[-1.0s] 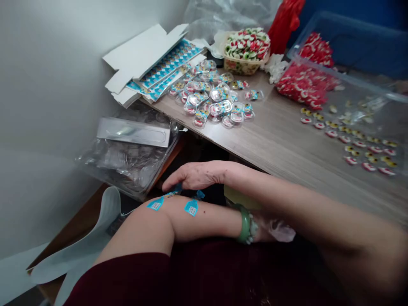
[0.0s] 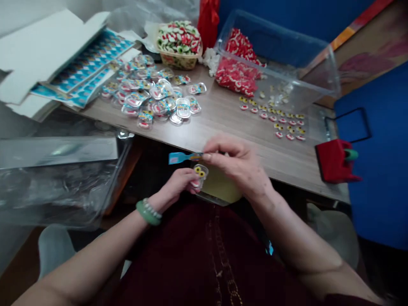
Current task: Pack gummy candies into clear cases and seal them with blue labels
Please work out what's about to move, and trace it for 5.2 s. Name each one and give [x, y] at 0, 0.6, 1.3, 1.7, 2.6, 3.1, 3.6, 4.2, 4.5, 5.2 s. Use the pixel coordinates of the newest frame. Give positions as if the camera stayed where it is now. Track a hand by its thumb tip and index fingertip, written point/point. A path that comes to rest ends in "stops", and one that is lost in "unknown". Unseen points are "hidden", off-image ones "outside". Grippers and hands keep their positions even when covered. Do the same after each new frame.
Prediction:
clear case with eyes-and-mouth gummies: [199, 177] [202, 182] [203, 178] [205, 177] [200, 178] [210, 180] [211, 179] stops
blue label: [189, 157] [199, 177] [198, 176] [199, 177] [200, 177] [205, 179] [207, 180] [209, 177] stops
left hand: [201, 174]/[199, 179] [209, 184]/[205, 185] [209, 180]/[205, 182] [210, 178]/[205, 183] [203, 173]/[200, 177] [210, 178]/[211, 185] [214, 177]/[213, 180] [216, 176]/[214, 174] [209, 172]/[203, 172] [215, 175]/[209, 176]
right hand: [200, 159]/[201, 164] [206, 179]/[207, 182] [206, 179]/[207, 182] [205, 179]/[207, 184] [215, 179]/[214, 179] [214, 183]/[213, 183] [213, 182]/[211, 178] [216, 179]/[214, 179] stops

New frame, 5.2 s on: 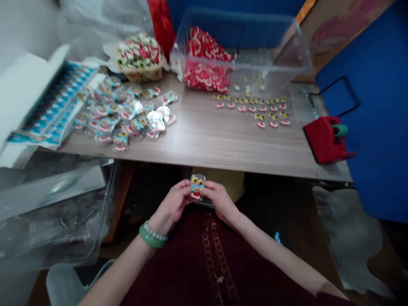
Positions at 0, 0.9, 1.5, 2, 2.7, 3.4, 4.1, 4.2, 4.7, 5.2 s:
clear case with eyes-and-mouth gummies: [219, 101] [217, 118] [216, 130] [221, 135] stops
clear plastic lid: hidden hidden hidden hidden hidden hidden [80, 198] [117, 179] [160, 145] [189, 121]
clear plastic lid: hidden hidden hidden hidden hidden hidden hidden [112, 179] [198, 123] [219, 118]
left hand: [198, 185]/[195, 187] [120, 101]/[115, 104] [186, 154]/[191, 155] [135, 182]/[139, 182] [99, 211]/[98, 202] [93, 209]/[97, 201] [59, 210]/[53, 198] [98, 182]/[94, 171] [189, 107]/[183, 101] [186, 120]/[186, 122]
right hand: [199, 189]/[197, 190] [207, 102]/[204, 98] [216, 144]/[213, 142] [166, 187]/[161, 189] [175, 193]/[172, 196] [180, 197]/[176, 198] [142, 195]/[141, 177] [130, 167]/[137, 156] [197, 118]/[197, 113] [223, 110]/[225, 112]

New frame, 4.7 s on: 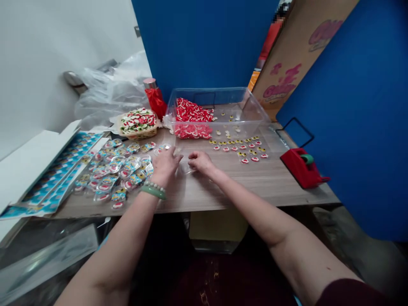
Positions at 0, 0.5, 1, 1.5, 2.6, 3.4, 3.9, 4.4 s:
clear case with eyes-and-mouth gummies: [212, 176] [212, 176] [209, 175] [206, 188] [198, 218] hidden hidden [194, 239]
blue label: hidden hidden hidden hidden hidden outside outside [178, 242]
clear plastic lid: [157, 195] [183, 166] stops
clear plastic lid: [190, 168] [207, 164] [209, 173] [207, 187] [197, 219] hidden hidden [194, 240]
left hand: [181, 156]/[175, 151] [179, 168]/[179, 169] [208, 178]/[209, 180] [208, 187]/[200, 190] [199, 219]/[200, 219] unknown
right hand: [189, 164]/[188, 160] [210, 158]/[212, 158] [217, 174]/[215, 175] [209, 185]/[211, 179] [201, 217]/[203, 213] [167, 280]/[151, 282] outside [187, 241]/[193, 242]

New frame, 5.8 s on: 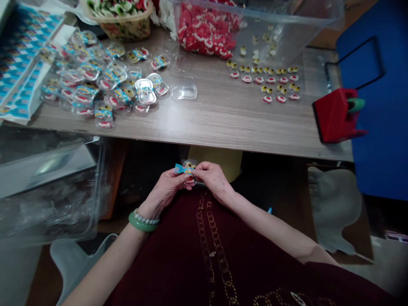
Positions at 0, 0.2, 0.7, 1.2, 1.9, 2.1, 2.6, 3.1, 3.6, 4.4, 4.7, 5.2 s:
clear case with eyes-and-mouth gummies: [189, 173] [189, 173] [186, 171] [182, 168] [191, 172] [192, 172] [196, 168] [193, 172] [185, 163] hidden hidden hidden
clear case with eyes-and-mouth gummies: [234, 71] [234, 71] [234, 71] [234, 71] [234, 71] [234, 71] [234, 71] [234, 71] [234, 71] [234, 71] [234, 71] [230, 90]
clear plastic lid: [184, 93] [184, 93] [184, 93] [184, 93] [184, 93] [184, 93] [184, 93] [184, 93] [184, 93] [192, 91] [204, 97] [200, 95]
clear plastic lid: [189, 173] [189, 173] [186, 171] [182, 168] [191, 172] [192, 172] [196, 168] [193, 172] [185, 163] hidden hidden hidden
left hand: [193, 175]/[191, 173] [193, 174]/[191, 173] [189, 170]/[185, 171] [183, 166]/[179, 167] [194, 172]/[192, 174] [193, 171]/[190, 170] [193, 168]/[193, 167] [191, 170]/[194, 168] [181, 157]/[185, 164] [87, 52]/[93, 61] [165, 79]/[168, 90] [203, 106]/[200, 108]
right hand: [192, 171]/[196, 175] [192, 171]/[196, 175] [191, 172]/[190, 175] [196, 169]/[197, 169] [195, 175]/[194, 173] [195, 175]/[196, 172] [196, 171]/[198, 171] [194, 173]/[196, 172] [187, 164]/[189, 166] [194, 103]/[192, 105] [217, 80]/[213, 85] [228, 100]/[225, 104]

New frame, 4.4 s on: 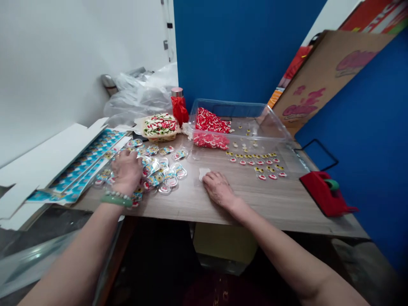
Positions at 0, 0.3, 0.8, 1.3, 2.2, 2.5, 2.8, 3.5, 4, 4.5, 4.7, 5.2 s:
clear case with eyes-and-mouth gummies: [232, 157] [232, 157] [232, 170] [233, 187] [219, 234] [226, 244] [234, 250] [251, 269] [256, 269] [253, 269] [256, 268] [255, 266]
blue label: hidden hidden hidden hidden hidden hidden outside outside outside [271, 271] [271, 269] [266, 268]
clear plastic lid: [205, 174] [214, 180] [211, 178] [198, 180] stops
left hand: [141, 159]/[141, 162] [187, 171]/[188, 177] [214, 187]/[211, 187] [234, 215]/[236, 215] [230, 237]/[230, 235] [240, 250]/[236, 250] [245, 266]/[240, 259] [260, 280]/[259, 276] [271, 282]/[263, 280] [269, 280]/[260, 280] [271, 281]/[262, 281] [269, 277]/[260, 279]
right hand: [207, 184]/[204, 184] [223, 170]/[220, 171] [233, 182]/[231, 184] [240, 190]/[237, 184] [232, 237]/[227, 233] [238, 253]/[237, 245] [248, 264]/[252, 261] outside outside [266, 275]/[269, 281] [267, 273]/[270, 278] [261, 270]/[264, 278]

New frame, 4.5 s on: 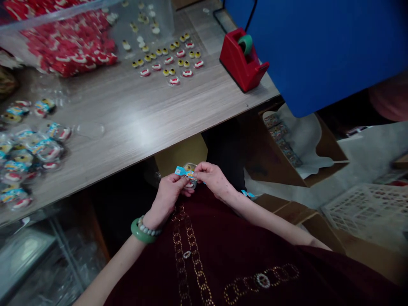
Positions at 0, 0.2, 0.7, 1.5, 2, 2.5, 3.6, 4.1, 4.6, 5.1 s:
clear case with eyes-and-mouth gummies: [189, 175] [190, 173] [191, 171] [185, 172] [190, 175] [190, 175] [190, 174] [178, 170] hidden hidden
blue label: [186, 173] [186, 170] [185, 172] [184, 172] [186, 174] [187, 176] [188, 175] [168, 171] hidden hidden
clear plastic lid: [90, 130] [90, 130] [90, 130] [90, 130] [90, 130] [90, 130] [90, 130] [90, 130] [52, 126] outside
left hand: [193, 177]/[191, 180] [194, 177]/[192, 180] [193, 175]/[192, 179] [184, 170]/[184, 177] [189, 174]/[191, 181] [190, 174]/[190, 180] [190, 174]/[192, 173] [170, 167]/[178, 172] unknown
right hand: [192, 174]/[196, 177] [193, 173]/[197, 175] [193, 172]/[195, 176] [194, 174]/[194, 174] [192, 177]/[193, 174] [195, 181]/[193, 179] [192, 175]/[192, 176] [177, 170]/[177, 168] [90, 147]/[78, 134] [52, 95]/[45, 98]

